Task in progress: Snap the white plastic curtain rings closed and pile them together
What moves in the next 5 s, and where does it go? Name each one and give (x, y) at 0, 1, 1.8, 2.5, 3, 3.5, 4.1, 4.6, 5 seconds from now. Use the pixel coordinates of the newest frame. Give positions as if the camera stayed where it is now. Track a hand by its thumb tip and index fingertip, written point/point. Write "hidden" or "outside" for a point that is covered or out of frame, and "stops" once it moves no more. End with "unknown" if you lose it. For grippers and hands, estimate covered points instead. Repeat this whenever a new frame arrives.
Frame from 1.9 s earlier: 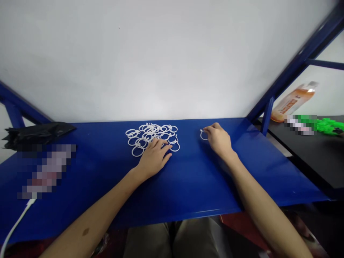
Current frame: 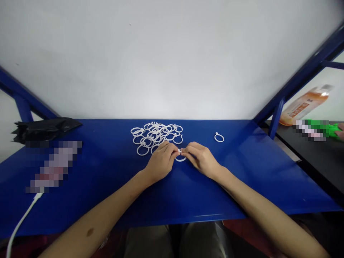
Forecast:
white plastic curtain ring: (181, 156) (216, 138) (216, 138) (216, 138) (216, 138) (216, 138) (216, 138) hidden hidden
white plastic curtain ring: (177, 139) (187, 148) (184, 158) (212, 134) (213, 134) (215, 134) (215, 134) hidden hidden
white plastic curtain ring: hidden (173, 142) (173, 142) (173, 145) (182, 154) (185, 152) (182, 162) (213, 131) (215, 134)
left hand: (177, 150)/(177, 154) (176, 154)/(178, 149) (176, 149)/(178, 152) (171, 149)/(172, 149) (182, 158)/(180, 157) (181, 154)/(181, 148) (177, 150)/(175, 157) (176, 149)/(176, 147) (181, 133)/(180, 134)
right hand: (183, 154)/(181, 155) (190, 147)/(192, 148) (183, 153)/(182, 155) (213, 130)/(211, 129) (204, 131)/(202, 132) (184, 147)/(183, 150) (181, 156)/(179, 158) (217, 128)/(215, 124) (219, 129)/(218, 132)

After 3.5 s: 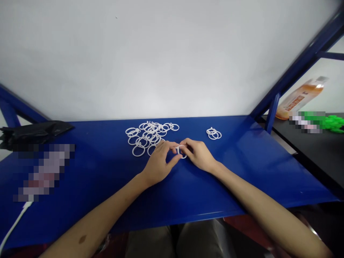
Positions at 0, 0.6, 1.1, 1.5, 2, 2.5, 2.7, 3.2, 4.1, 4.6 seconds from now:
white plastic curtain ring: (182, 151) (179, 161) (210, 128) (212, 132) hidden hidden hidden hidden hidden hidden
white plastic curtain ring: (175, 127) (175, 127) (175, 127) (176, 128) (182, 136) (180, 146) (181, 152) (184, 148) (206, 131) (206, 131)
left hand: (178, 153)/(178, 147) (173, 149)/(172, 156) (173, 148)/(173, 146) (177, 132)/(177, 133) (179, 145)/(181, 145) (176, 139)/(175, 135) (179, 142)/(177, 137) (179, 143)/(175, 133) (169, 141)/(172, 138) (175, 141)/(175, 141)
right hand: (180, 146)/(180, 149) (178, 155)/(176, 157) (214, 125)/(212, 121) (216, 126)/(215, 129) (190, 135)/(188, 137) (184, 143)/(176, 139) (180, 148)/(178, 154) (186, 144)/(178, 139) (204, 127)/(204, 126) (183, 142)/(181, 138)

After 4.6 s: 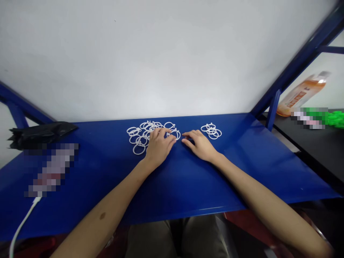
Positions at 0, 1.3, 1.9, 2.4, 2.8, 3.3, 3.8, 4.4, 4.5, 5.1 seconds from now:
white plastic curtain ring: (175, 135) (186, 142) (182, 146) (183, 148) (182, 151) (193, 134) (212, 127) hidden hidden hidden
white plastic curtain ring: hidden hidden hidden hidden (172, 139) (169, 140) (173, 141) (183, 146) (184, 146) (183, 154)
left hand: (175, 140)/(175, 139) (184, 148)/(183, 143) (178, 143)/(178, 144) (178, 142)/(178, 143) (176, 142)/(177, 140) (173, 142)/(172, 135) (176, 144)/(174, 136) (184, 149)/(182, 138) (182, 146)/(182, 137) (178, 141)/(177, 145)
right hand: (183, 141)/(181, 136) (185, 138)/(185, 141) (181, 143)/(177, 141) (181, 143)/(179, 145) (182, 145)/(179, 148) (194, 130)/(192, 130) (215, 122)/(215, 120) (183, 142)/(180, 144) (183, 141)/(180, 143) (182, 149)/(176, 148)

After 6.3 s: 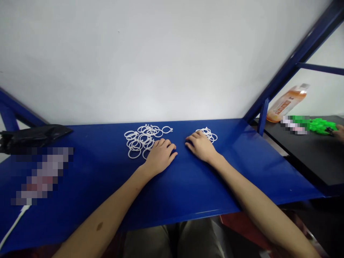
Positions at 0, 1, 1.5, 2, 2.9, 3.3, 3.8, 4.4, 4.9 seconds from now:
white plastic curtain ring: (167, 130) (172, 138) (176, 144) (182, 149) (181, 155) (183, 150) (182, 154) (212, 132) hidden
left hand: (176, 152)/(176, 150) (169, 132)/(172, 125) (178, 145)/(179, 142) (179, 144)/(175, 146) (180, 148)/(177, 150) (179, 148)/(175, 150) (180, 148)/(175, 152) (156, 139)/(157, 136) (158, 132)/(159, 131)
right hand: (187, 142)/(186, 140) (184, 148)/(184, 142) (184, 144)/(179, 134) (183, 145)/(177, 143) (177, 152)/(177, 151) (182, 146)/(178, 145) (180, 150)/(174, 151) (214, 129)/(212, 130) (214, 128)/(214, 131)

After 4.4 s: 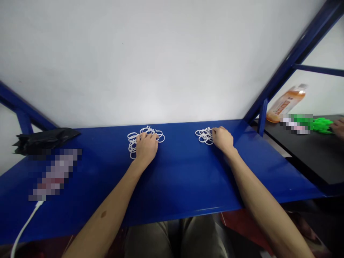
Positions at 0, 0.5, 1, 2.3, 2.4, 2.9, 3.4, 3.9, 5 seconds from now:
white plastic curtain ring: (160, 138) (165, 137) (171, 143) (178, 148) (178, 147) (176, 155) (209, 127) (209, 131) hidden
white plastic curtain ring: hidden hidden hidden hidden hidden hidden (160, 140) (171, 147) (176, 149)
left hand: (158, 140)/(159, 138) (160, 133)/(161, 132) (167, 139)/(169, 138) (176, 142)/(177, 144) (176, 143)/(176, 143) (174, 147)/(174, 149) (163, 144)/(163, 140) (173, 147)/(172, 144) (175, 149)/(175, 146)
right hand: (215, 130)/(212, 131) (214, 129)/(214, 132) (178, 153)/(175, 140) (180, 146)/(178, 144) (179, 146)/(178, 144) (178, 152)/(180, 156) (213, 125)/(212, 126) (211, 127)/(211, 130) (181, 149)/(180, 147)

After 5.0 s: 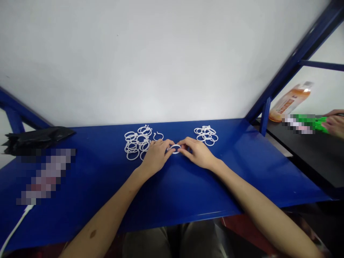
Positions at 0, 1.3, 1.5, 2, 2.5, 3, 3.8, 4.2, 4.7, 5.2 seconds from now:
white plastic curtain ring: (175, 149) (178, 151) (177, 151) (178, 151) (186, 141) (206, 129) hidden hidden hidden hidden
white plastic curtain ring: (159, 137) (159, 137) (159, 137) (159, 137) (159, 137) (176, 155) (177, 147) (181, 151) (179, 157) (206, 127)
left hand: (174, 149)/(174, 147) (174, 148)/(174, 151) (174, 148)/(175, 151) (175, 147)/(175, 149) (164, 143)/(161, 139) (179, 153)/(177, 151) (177, 152)/(179, 138) (179, 150)/(181, 147) (174, 149)/(176, 152) (166, 142)/(166, 140)
right hand: (180, 150)/(179, 147) (175, 157)/(173, 151) (175, 157)/(173, 152) (177, 154)/(175, 150) (188, 138)/(184, 134) (209, 123)/(210, 127) (198, 128)/(198, 128) (180, 147)/(181, 153) (177, 155)/(175, 156) (206, 127)/(202, 126)

